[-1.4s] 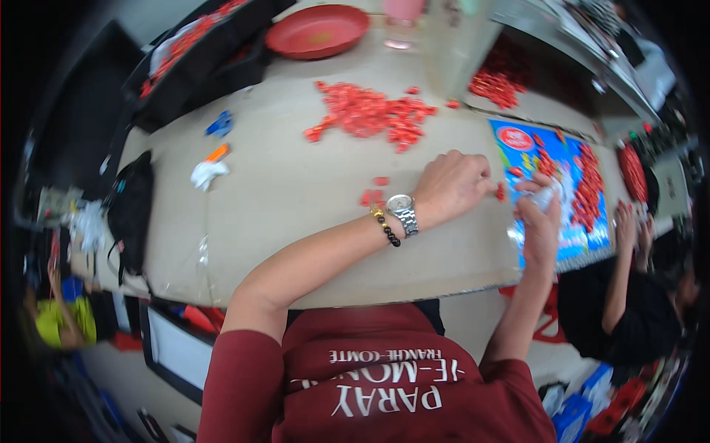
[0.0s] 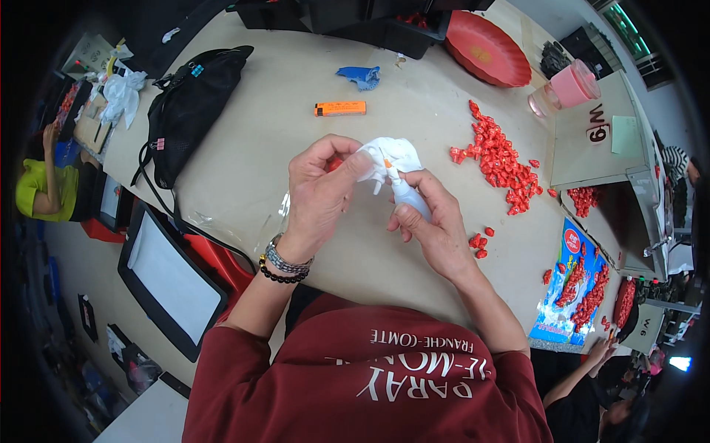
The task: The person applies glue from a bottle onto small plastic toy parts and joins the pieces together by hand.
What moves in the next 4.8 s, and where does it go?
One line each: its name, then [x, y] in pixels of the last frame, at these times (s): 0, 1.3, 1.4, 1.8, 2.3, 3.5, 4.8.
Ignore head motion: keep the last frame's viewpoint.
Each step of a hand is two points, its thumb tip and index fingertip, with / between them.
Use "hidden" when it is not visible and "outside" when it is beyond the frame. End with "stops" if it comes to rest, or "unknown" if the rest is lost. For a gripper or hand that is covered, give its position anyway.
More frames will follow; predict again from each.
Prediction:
white glue bottle with orange tip: [407, 196] [430, 213] [429, 215] [441, 215] [457, 219] [547, 194] [541, 219]
crumpled white tissue: [387, 157] [416, 183] [413, 183] [349, 147] [295, 103] [308, 123] [308, 123]
handful of red toy parts: hidden hidden hidden hidden hidden [473, 186] [454, 215]
left hand: [365, 154]/[365, 154] [401, 155]/[408, 167] [399, 158]/[406, 169] [331, 132]/[333, 132] [273, 103]/[281, 109] [492, 137]/[498, 156] [474, 172]/[485, 185]
right hand: [398, 208]/[395, 182] [426, 218]/[416, 199] [423, 220]/[414, 200] [435, 226]/[426, 201] [451, 226]/[442, 201] [548, 194]/[548, 164] [543, 221]/[550, 214]

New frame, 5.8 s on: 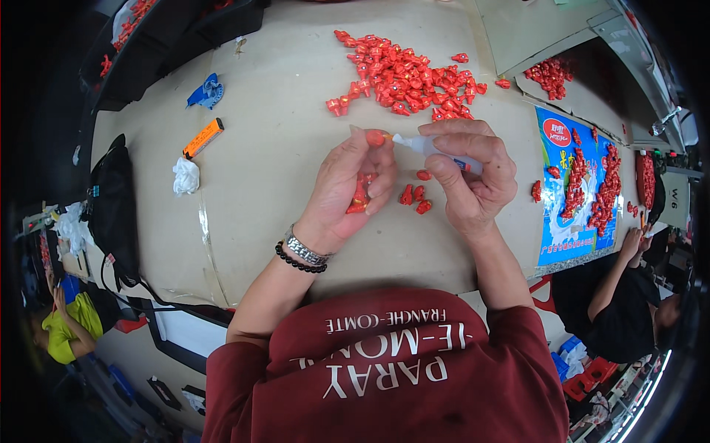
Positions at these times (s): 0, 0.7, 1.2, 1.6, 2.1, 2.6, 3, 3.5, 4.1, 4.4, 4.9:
left hand: [351, 127]/[387, 142] [349, 125]/[388, 148] [349, 125]/[387, 146] [350, 125]/[386, 148] [353, 127]/[382, 133] [363, 132]/[376, 125] [365, 136]/[373, 122] [362, 135]/[368, 121] [357, 133]/[377, 127] [347, 129]/[384, 132] [352, 127]/[390, 140]

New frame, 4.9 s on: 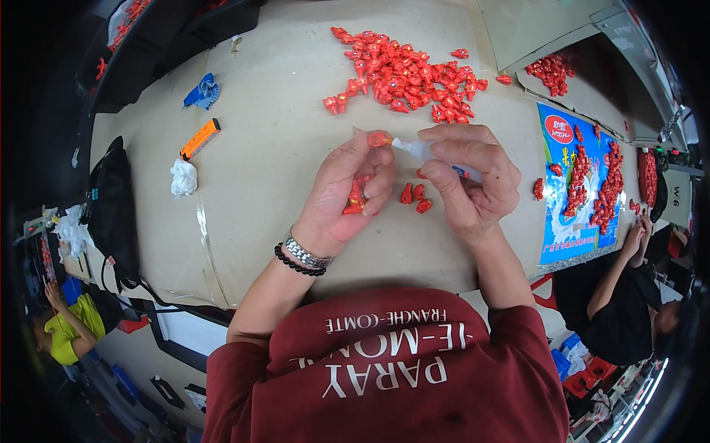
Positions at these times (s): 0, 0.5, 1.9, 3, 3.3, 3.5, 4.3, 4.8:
white glue bottle with orange tip: [438, 156] [497, 101] [455, 130] [425, 148] [424, 155] [423, 157] [421, 159] [427, 155]
handful of red toy parts: [356, 196] [336, 178] [350, 189] [358, 199] stops
red plastic toy body: [378, 138] [352, 124] [365, 141] [362, 152] [368, 155] [368, 155] [371, 151] [375, 148]
red plastic toy head: [420, 174] [420, 174] [404, 132] [379, 146] stops
left hand: [349, 126]/[388, 138] [330, 116]/[361, 114] [360, 130]/[375, 121] [358, 132]/[363, 153] [365, 135]/[360, 158] [366, 137]/[358, 161] [365, 136]/[356, 160] [367, 136]/[360, 155]
right hand: [427, 161]/[441, 143] [479, 107]/[492, 83] [405, 141]/[417, 124] [389, 150]/[397, 141] [388, 157]/[402, 149] [386, 157]/[400, 151] [386, 156]/[399, 150] [391, 153]/[403, 146]

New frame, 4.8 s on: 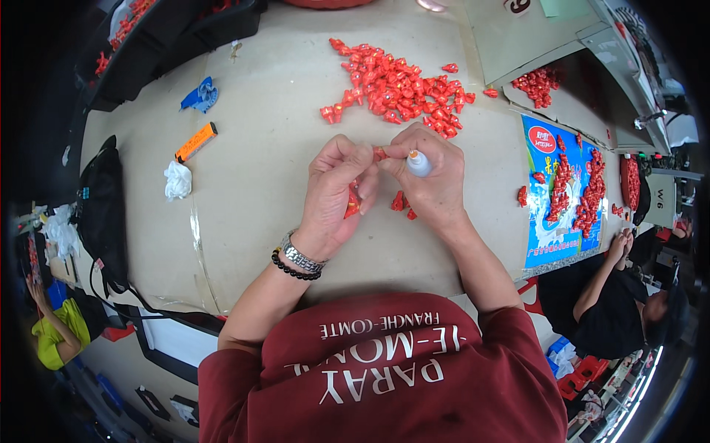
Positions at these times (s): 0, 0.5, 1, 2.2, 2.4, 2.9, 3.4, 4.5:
white glue bottle with orange tip: [418, 163] [522, 147] [532, 162] [456, 144] [447, 154] [428, 161] [425, 159] [430, 156]
handful of red toy parts: [353, 203] [324, 181] [340, 196] stops
red plastic toy body: [375, 154] [484, 138] [495, 158] stops
red plastic toy head: [382, 154] [494, 140] [501, 163] stops
red plastic toy body: hidden [341, 174] [365, 164] [364, 140] stops
left hand: [362, 144]/[355, 163] [310, 128]/[343, 126] [353, 152]/[367, 137] [345, 136]/[373, 131] [348, 139]/[372, 132] [340, 136]/[368, 144] [343, 137]/[369, 144] [350, 141]/[370, 138]
right hand: [384, 161]/[396, 155] [497, 143]/[499, 142] [512, 158]/[515, 148] [449, 147]/[465, 128] [441, 159]/[455, 141] [419, 166]/[430, 151] [415, 164]/[429, 151] [421, 163]/[435, 150]

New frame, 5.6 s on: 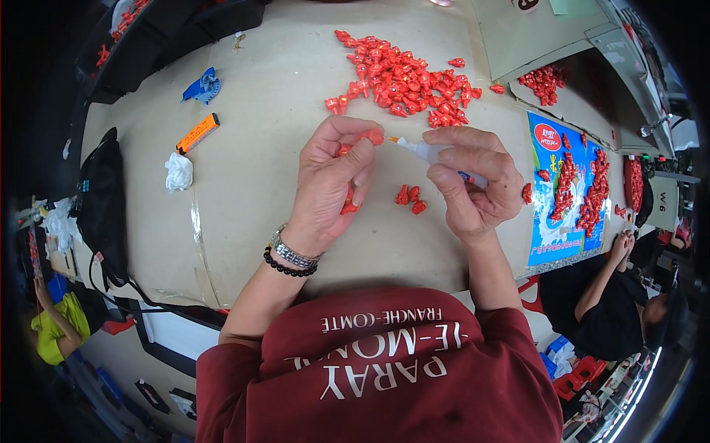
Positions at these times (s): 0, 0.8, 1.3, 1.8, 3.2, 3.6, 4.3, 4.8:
white glue bottle with orange tip: [442, 158] [442, 160] [495, 108] [436, 192] [435, 151] [424, 162] [436, 147] [432, 161]
handful of red toy parts: [348, 197] [346, 196] [334, 181] [338, 178] [355, 200] [358, 209] [351, 208] [356, 211]
red plastic toy body: [375, 136] [369, 134] [349, 116] [351, 115] [380, 141] [383, 146] [384, 142] [388, 151]
red plastic toy head: [415, 193] [415, 193] [415, 193] [414, 193] [392, 142] [390, 147] [392, 141] [395, 150]
left hand: [369, 139]/[371, 129] [364, 136]/[368, 125] [335, 117]/[349, 110] [331, 113]/[354, 113] [355, 125]/[376, 145] [369, 128]/[366, 155] [371, 134]/[373, 151] [383, 149]/[380, 159]
right hand: [429, 165]/[449, 156] [435, 164]/[453, 151] [475, 123]/[483, 98] [425, 197]/[421, 181] [403, 148]/[405, 131] [400, 154]/[403, 140] [397, 146]/[402, 138] [396, 157]/[405, 153]

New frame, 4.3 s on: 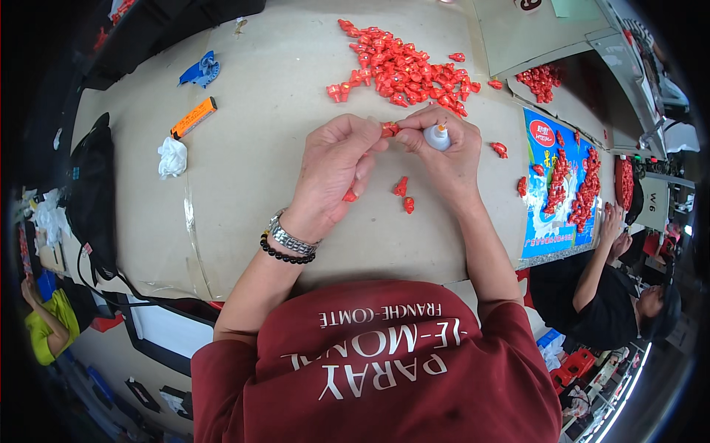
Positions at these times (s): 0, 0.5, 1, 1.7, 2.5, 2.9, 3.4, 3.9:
white glue bottle with orange tip: [437, 136] [432, 150] [429, 157] [430, 151] [508, 166] [515, 151] [455, 100] [468, 131]
handful of red toy parts: [351, 195] [355, 198] [355, 199] [350, 196] [348, 190] [351, 185] [347, 185] [350, 180]
red plastic toy body: [385, 130] [389, 139] [390, 143] [388, 139] [475, 157] [476, 158] hidden hidden
red plastic toy head: [394, 128] [395, 138] [395, 143] [394, 138] [483, 159] [484, 160] hidden hidden
red plastic toy body: hidden hidden hidden hidden [387, 142] [386, 127] [379, 126] [372, 124]
left hand: [373, 120]/[375, 138] [384, 136]/[380, 147] [384, 140]/[384, 150] [383, 133]/[382, 145] [376, 125]/[399, 131] [375, 118]/[401, 113] [372, 115]/[396, 109] [350, 104]/[377, 133]
right hand: [398, 134]/[403, 126] [396, 145]/[406, 141] [392, 152]/[409, 147] [393, 147]/[406, 142] [489, 161]/[492, 163] [492, 148]/[503, 127] [439, 107]/[451, 78] [460, 132]/[478, 115]

